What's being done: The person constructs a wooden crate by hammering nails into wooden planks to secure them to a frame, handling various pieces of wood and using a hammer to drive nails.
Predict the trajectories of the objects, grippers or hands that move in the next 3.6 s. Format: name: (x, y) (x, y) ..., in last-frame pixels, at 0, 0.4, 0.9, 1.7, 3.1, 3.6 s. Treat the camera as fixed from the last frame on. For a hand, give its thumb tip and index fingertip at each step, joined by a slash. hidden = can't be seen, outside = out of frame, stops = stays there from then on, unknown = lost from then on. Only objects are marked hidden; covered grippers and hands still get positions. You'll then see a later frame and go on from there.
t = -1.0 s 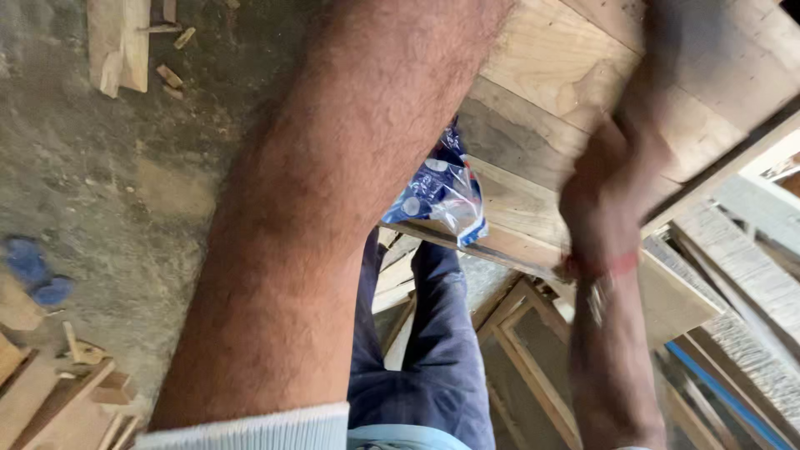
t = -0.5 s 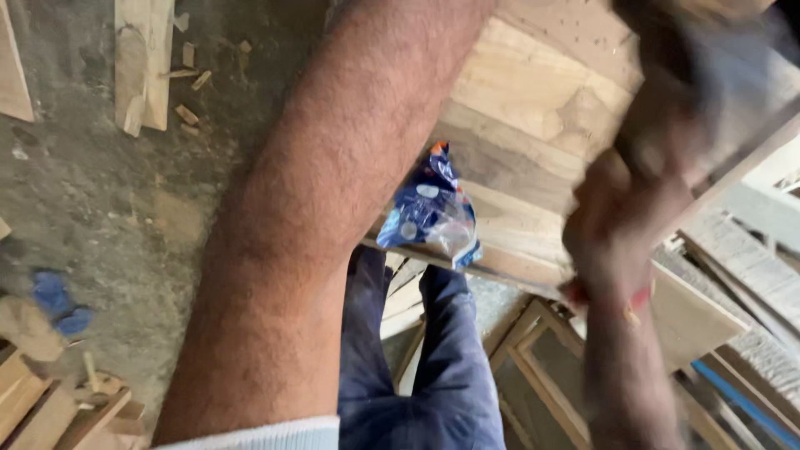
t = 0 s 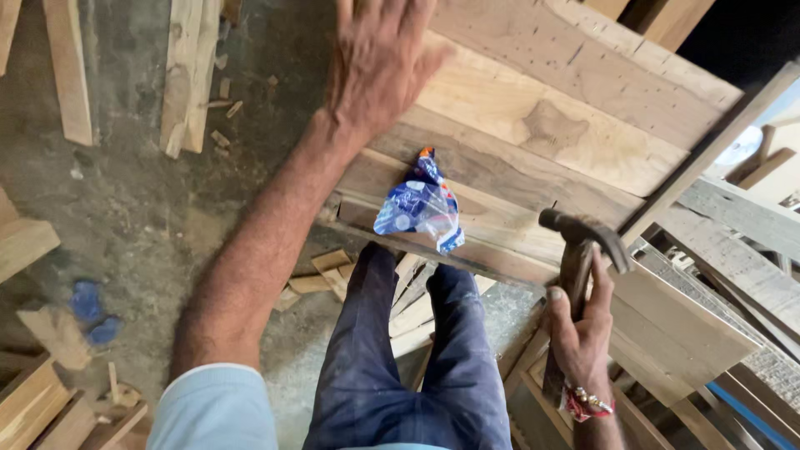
left hand: (449, 47)/outside (421, 215)/(404, 203) (434, 202)/(431, 195) (429, 299)/(436, 298) (462, 306)/(463, 306) (471, 321)/(473, 316)
right hand: (558, 293)/(598, 251) (543, 292)/(564, 269) (541, 284)/(558, 273) (535, 281)/(555, 270) (535, 287)/(558, 271) (535, 289)/(558, 275)

